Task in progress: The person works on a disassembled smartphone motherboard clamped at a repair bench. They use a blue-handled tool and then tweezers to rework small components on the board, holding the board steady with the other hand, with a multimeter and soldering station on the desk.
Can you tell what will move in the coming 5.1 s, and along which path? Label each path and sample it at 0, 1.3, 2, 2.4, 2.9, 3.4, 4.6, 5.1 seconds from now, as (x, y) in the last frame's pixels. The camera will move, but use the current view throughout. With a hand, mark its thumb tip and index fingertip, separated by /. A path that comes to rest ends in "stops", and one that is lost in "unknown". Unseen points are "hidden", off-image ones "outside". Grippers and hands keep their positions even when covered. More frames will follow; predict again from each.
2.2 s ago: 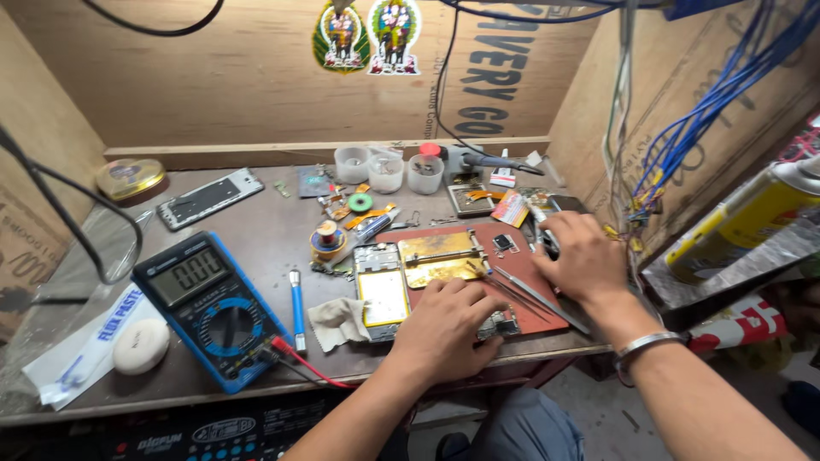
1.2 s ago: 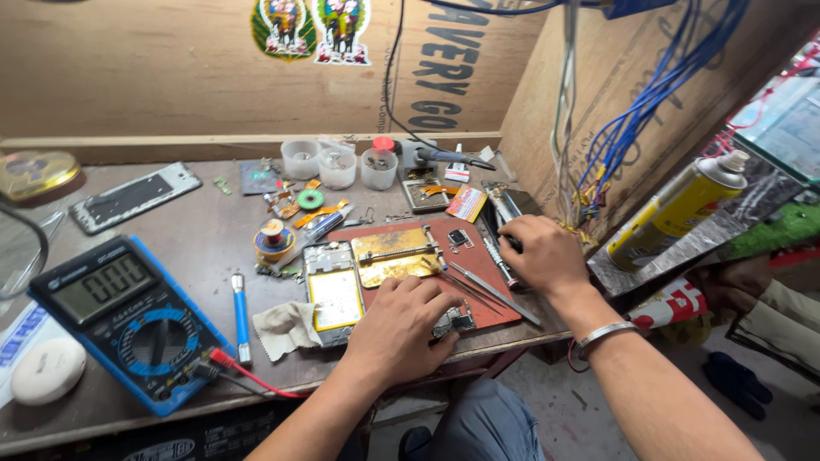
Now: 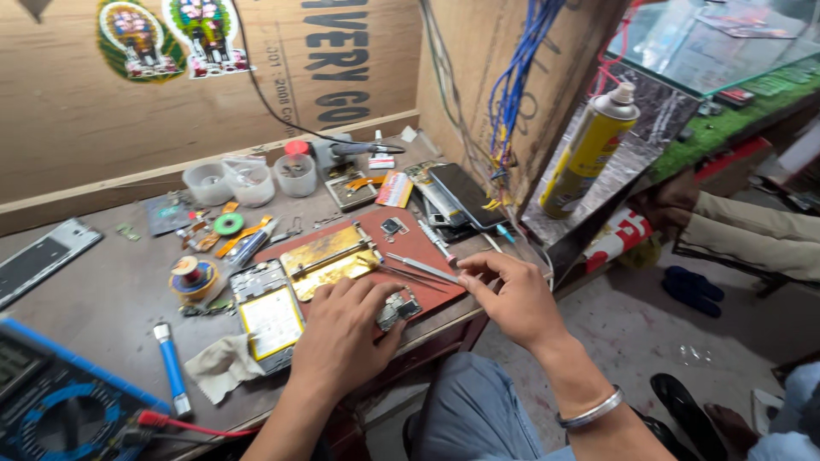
blue-handled blade tool: (172, 369) (172, 369) (172, 369) (172, 369) (172, 369) (172, 369) (298, 298) (448, 312)
slim silver metal tool: (427, 269) (424, 269) (475, 244) (469, 236) (426, 262) hidden (415, 269) (415, 269)
smartphone motherboard: (397, 309) (385, 312) (381, 309) (377, 309) (379, 307) (378, 311) hidden (377, 307)
left hand: (402, 326)/(395, 286) (387, 331)/(383, 292) (382, 328)/(379, 289) (378, 327)/(374, 289) (382, 325)/(378, 287) (379, 331)/(374, 287) (380, 327)/(374, 273) (384, 327)/(377, 265)
right hand: (465, 280)/(463, 269) (454, 287)/(451, 266) (477, 248)/(505, 225) (466, 249)/(472, 238) (442, 267)/(446, 262) (346, 280)/(342, 263) (303, 302)/(309, 260) (420, 317)/(423, 304)

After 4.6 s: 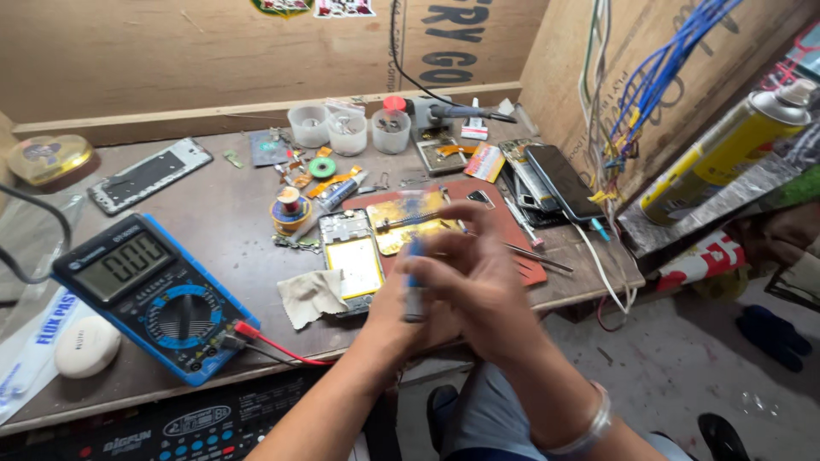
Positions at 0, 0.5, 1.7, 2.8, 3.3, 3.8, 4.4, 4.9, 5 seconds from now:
blue-handled blade tool: (414, 260) (542, 303) (535, 295) (546, 289) (543, 297) (542, 298) (549, 294) (543, 290) (549, 292)
right hand: (423, 266)/(428, 225) (512, 303)/(516, 290) (504, 296)/(504, 282) (511, 286)/(515, 279) (501, 297)/(507, 293) (503, 297)/(511, 296) (507, 294)/(514, 290) (512, 285)/(519, 281) (508, 293)/(516, 290)

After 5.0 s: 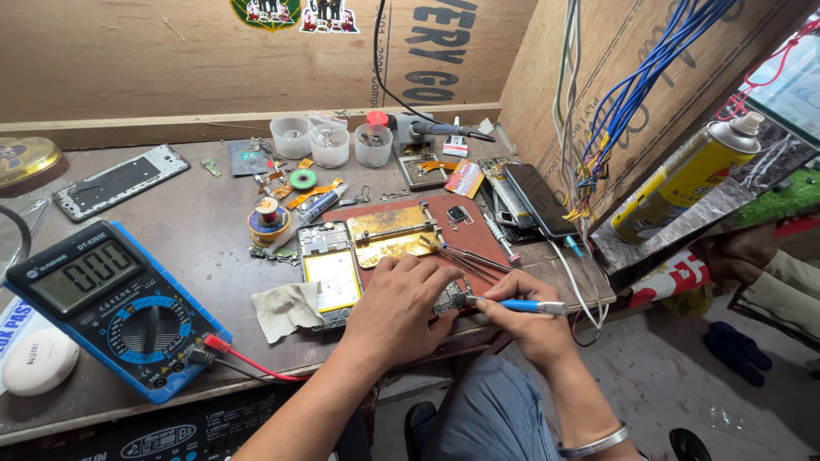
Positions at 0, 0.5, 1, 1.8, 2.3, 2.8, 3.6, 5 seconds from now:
blue-handled blade tool: (518, 305) (507, 304) (508, 313) (508, 314) (514, 319) (513, 320) (514, 306) (511, 323)

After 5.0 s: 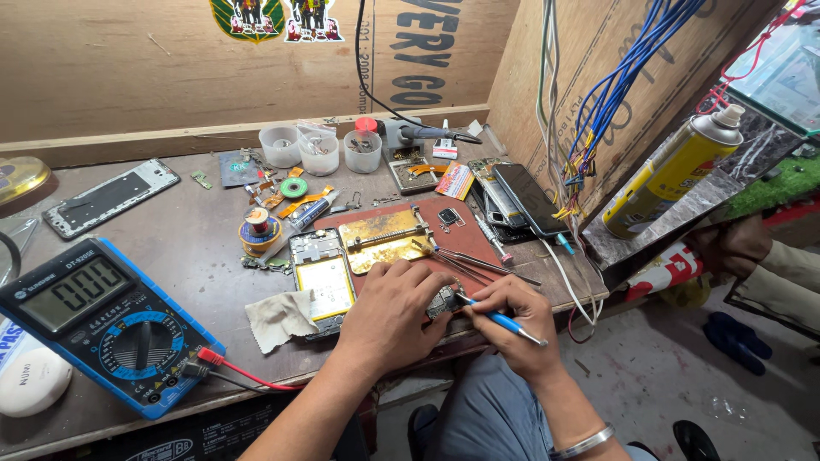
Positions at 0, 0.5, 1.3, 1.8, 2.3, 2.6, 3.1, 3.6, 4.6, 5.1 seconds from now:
blue-handled blade tool: (504, 321) (498, 316) (514, 311) (512, 306) (515, 309) (516, 310) (512, 310) (534, 302) (518, 317) (516, 323)
right hand: (467, 313)/(473, 309) (463, 310)/(473, 304) (487, 306)/(487, 297) (486, 307)/(488, 301) (479, 307)/(487, 303) (480, 308)/(488, 306) (481, 306)/(484, 302) (498, 300)/(507, 297) (489, 316)/(493, 311) (486, 326)/(490, 320)

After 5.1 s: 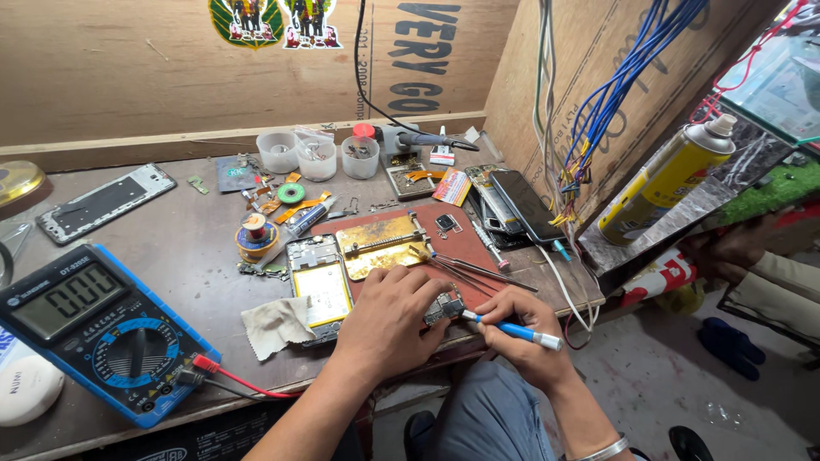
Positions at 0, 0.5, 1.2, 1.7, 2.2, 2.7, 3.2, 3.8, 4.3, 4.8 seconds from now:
right hand: (483, 332)/(487, 326) (484, 322)/(489, 318) (483, 321)/(490, 319) (480, 320)/(487, 317) (485, 312)/(494, 313) (483, 313)/(489, 314) (479, 311)/(492, 314) (473, 321)/(479, 317) (474, 323)/(477, 316) (465, 331)/(471, 328)

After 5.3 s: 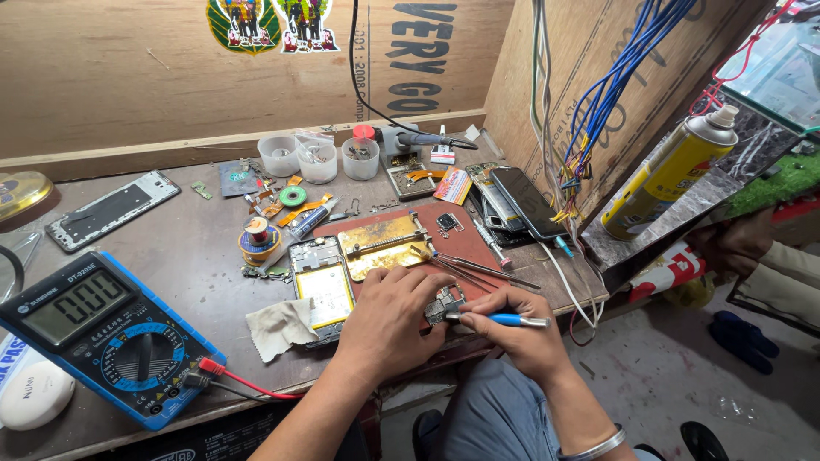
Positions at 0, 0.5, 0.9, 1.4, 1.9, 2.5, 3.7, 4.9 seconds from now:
right hand: (468, 321)/(475, 316) (476, 314)/(480, 308) (465, 326)/(470, 322) (477, 330)/(483, 322) (472, 322)/(480, 318) (472, 324)/(483, 320) (471, 327)/(472, 320) (481, 311)/(496, 309)

